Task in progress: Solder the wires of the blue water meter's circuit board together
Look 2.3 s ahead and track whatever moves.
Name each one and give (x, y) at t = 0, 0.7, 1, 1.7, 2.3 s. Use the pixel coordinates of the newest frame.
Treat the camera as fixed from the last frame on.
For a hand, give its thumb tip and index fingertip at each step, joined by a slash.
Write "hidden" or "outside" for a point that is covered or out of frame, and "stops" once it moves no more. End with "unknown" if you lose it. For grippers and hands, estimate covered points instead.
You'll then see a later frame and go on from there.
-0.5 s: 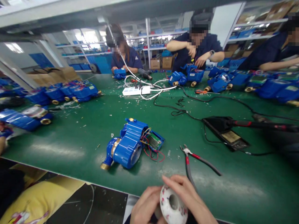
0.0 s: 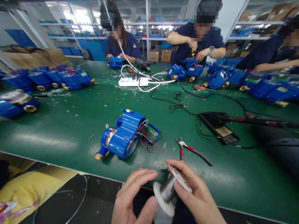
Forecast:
white spool of solder wire: (171, 189) (173, 200) (178, 204) (179, 205) (169, 196)
left hand: (153, 194)/(155, 178) (161, 197)/(162, 206) (165, 213)/(164, 203) (163, 215)/(168, 215) (160, 204)/(159, 199)
right hand: (174, 180)/(167, 164) (175, 199)/(164, 177) (176, 203)/(175, 180) (179, 206)/(183, 187) (172, 208)/(174, 176)

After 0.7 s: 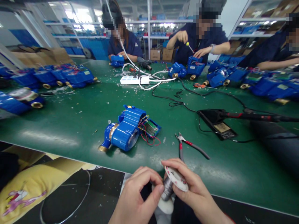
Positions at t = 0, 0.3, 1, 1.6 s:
white spool of solder wire: (171, 186) (174, 189) (176, 191) (167, 183)
left hand: (159, 184)/(160, 192) (163, 197)/(162, 188) (161, 199)/(166, 199) (159, 190)/(158, 185)
right hand: (172, 184)/(162, 166) (173, 188)/(173, 168) (176, 192)/(180, 175) (170, 193)/(172, 166)

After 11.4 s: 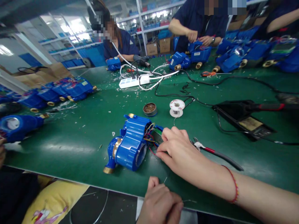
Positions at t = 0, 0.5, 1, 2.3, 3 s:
left hand: (176, 199)/(179, 205) (175, 201)/(179, 206) (153, 189)/(157, 198) (150, 167)/(144, 147) (167, 170)/(158, 163)
right hand: (159, 153)/(162, 158) (155, 151)/(159, 157) (156, 153)/(157, 156) (170, 154)/(167, 153) (174, 160)/(171, 163)

